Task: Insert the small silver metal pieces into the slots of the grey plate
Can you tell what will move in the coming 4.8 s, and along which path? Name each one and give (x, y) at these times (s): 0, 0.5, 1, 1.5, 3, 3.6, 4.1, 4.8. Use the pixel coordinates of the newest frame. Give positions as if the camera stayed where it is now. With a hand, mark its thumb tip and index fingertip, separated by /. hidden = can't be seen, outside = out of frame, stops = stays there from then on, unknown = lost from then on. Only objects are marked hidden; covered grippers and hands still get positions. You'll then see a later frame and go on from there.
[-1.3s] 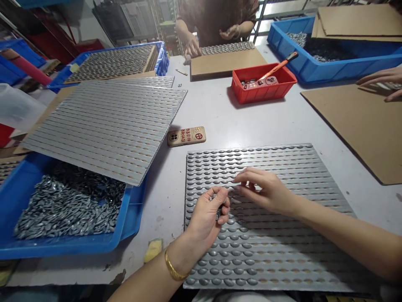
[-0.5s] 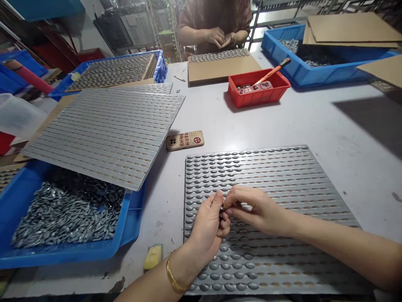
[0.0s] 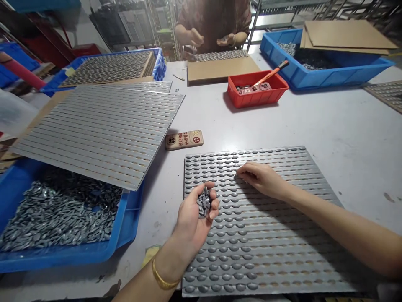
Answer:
handful of small silver metal pieces: (205, 203) (214, 208) (214, 208) (215, 210) (222, 211) (216, 208) (220, 213) (227, 223)
small oval silver metal piece: hidden hidden hidden hidden (236, 200) (239, 184) hidden hidden
left hand: (206, 186)/(211, 185) (220, 188)/(222, 191) (224, 191)/(221, 193) (225, 191)/(223, 197) (235, 203)/(233, 200) (221, 194)/(222, 187) (230, 196)/(232, 198) (239, 202)/(235, 212)
right hand: (242, 174)/(238, 176) (244, 176)/(238, 178) (237, 189)/(232, 188) (234, 202)/(224, 202) (243, 200)/(237, 200) (250, 187)/(239, 187) (246, 195)/(236, 190) (248, 216)/(241, 218)

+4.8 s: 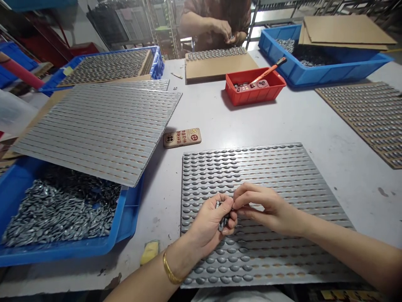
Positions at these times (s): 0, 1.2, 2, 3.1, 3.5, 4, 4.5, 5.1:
handful of small silver metal pieces: (223, 218) (223, 218) (222, 216) (221, 215) (221, 216) (204, 198) (220, 213) (220, 215)
small oval silver metal piece: (233, 206) (239, 185) hidden hidden hidden hidden hidden hidden
left hand: (235, 198)/(231, 207) (234, 203)/(236, 196) (225, 198)/(231, 196) (231, 200)/(229, 198) (235, 201)/(229, 208) (205, 185)/(208, 178) (229, 195)/(232, 197) (236, 203)/(232, 204)
right hand: (243, 211)/(236, 212) (244, 188)/(241, 191) (244, 199)/(235, 198) (243, 200)/(237, 197) (238, 204)/(234, 203) (249, 200)/(239, 200) (247, 198)/(241, 200) (242, 206)/(237, 208)

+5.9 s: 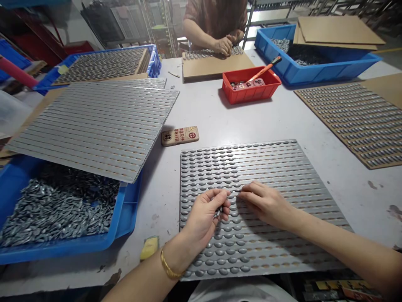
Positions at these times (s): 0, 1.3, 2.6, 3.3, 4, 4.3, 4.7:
handful of small silver metal pieces: (218, 211) (213, 200) (226, 224) (208, 244) (229, 262) (232, 262) (232, 258)
left hand: (227, 192)/(230, 195) (217, 187)/(218, 183) (245, 218)/(243, 213) (208, 225)/(211, 218) (237, 240)/(236, 236) (240, 236)/(237, 245) (229, 234)/(233, 228)
right hand: (248, 200)/(238, 199) (251, 206)/(241, 206) (251, 217)/(240, 217) (252, 213)/(247, 214) (249, 211)/(244, 215) (255, 237)/(249, 235) (263, 235)/(257, 237)

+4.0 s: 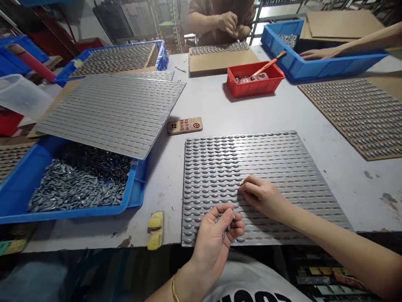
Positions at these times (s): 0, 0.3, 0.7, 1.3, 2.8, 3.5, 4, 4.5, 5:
handful of small silver metal pieces: (224, 227) (227, 227) (226, 224) (224, 229) (224, 236) (227, 229) (235, 243) (216, 237) (226, 233)
small oval silver metal piece: hidden hidden (247, 206) (240, 196) hidden hidden hidden hidden hidden
small oval silver metal piece: hidden hidden hidden hidden hidden (239, 215) (252, 208) (243, 208) hidden
left hand: (232, 210)/(232, 209) (234, 206)/(232, 215) (225, 204)/(229, 202) (227, 211)/(227, 210) (225, 216)/(226, 218) (238, 218)/(234, 217) (232, 216)/(240, 215) (217, 221)/(219, 212) (238, 223)/(238, 216)
right hand: (245, 192)/(241, 195) (248, 207)/(243, 206) (255, 207)/(250, 208) (249, 199)/(242, 202) (251, 205)/(242, 207) (252, 222)/(241, 217) (262, 216)/(252, 210) (253, 213)/(242, 210) (252, 222)/(243, 219)

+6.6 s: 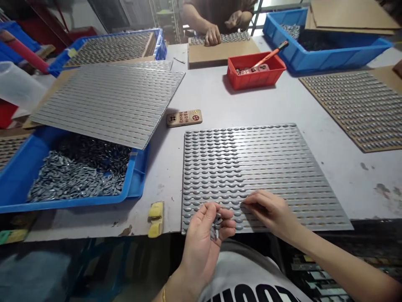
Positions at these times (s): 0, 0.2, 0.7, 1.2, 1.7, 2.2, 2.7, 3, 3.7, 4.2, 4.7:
handful of small silver metal pieces: (217, 224) (218, 231) (222, 234) (232, 234) (227, 243) (228, 243) (230, 236) (233, 240) (229, 265) (231, 251) (238, 251)
small oval silver metal piece: hidden hidden hidden (251, 228) (245, 211) (244, 209) hidden hidden hidden hidden hidden
small oval silver metal piece: hidden hidden hidden hidden hidden hidden hidden (250, 227) (247, 216) hidden hidden
left hand: (216, 205)/(218, 210) (225, 210)/(228, 212) (233, 216)/(233, 216) (252, 228)/(245, 226) (229, 222)/(231, 219) (240, 226)/(240, 225) (245, 226)/(241, 225) (247, 228)/(249, 224) (233, 235)/(237, 242) (244, 233)/(241, 230) (256, 239)/(248, 247)
right hand: (251, 205)/(246, 206) (250, 203)/(244, 205) (249, 203)/(245, 205) (259, 230)/(253, 237) (257, 213)/(247, 212) (256, 212)/(246, 213) (258, 225)/(249, 219) (258, 233)/(249, 225) (259, 220)/(247, 218) (260, 232)/(250, 228) (262, 248)/(251, 243)

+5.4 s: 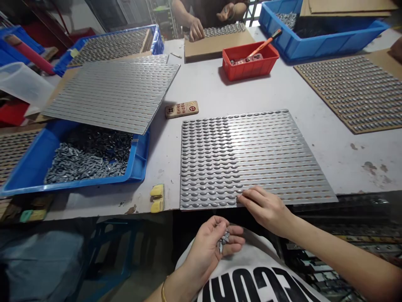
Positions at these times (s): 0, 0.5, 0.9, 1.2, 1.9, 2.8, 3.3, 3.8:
handful of small silver metal pieces: (224, 240) (230, 225) (231, 228) (213, 231) (224, 238) (242, 224) (241, 239) (238, 235)
small oval silver metal piece: hidden hidden (234, 218) (251, 206) (241, 204) hidden hidden hidden
small oval silver metal piece: hidden hidden hidden hidden hidden (251, 212) (251, 203) (250, 202)
left hand: (227, 219)/(228, 226) (229, 208)/(238, 205) (232, 210)/(241, 204) (218, 212)/(228, 218) (227, 216)/(229, 222) (249, 206)/(249, 219) (245, 219)/(246, 220) (253, 217)/(253, 215)
right hand: (248, 204)/(236, 201) (245, 216)/(234, 208) (245, 222)/(234, 217) (260, 212)/(252, 212) (250, 208)/(240, 207) (259, 221)/(251, 215) (262, 209)/(251, 205) (262, 207)/(250, 203)

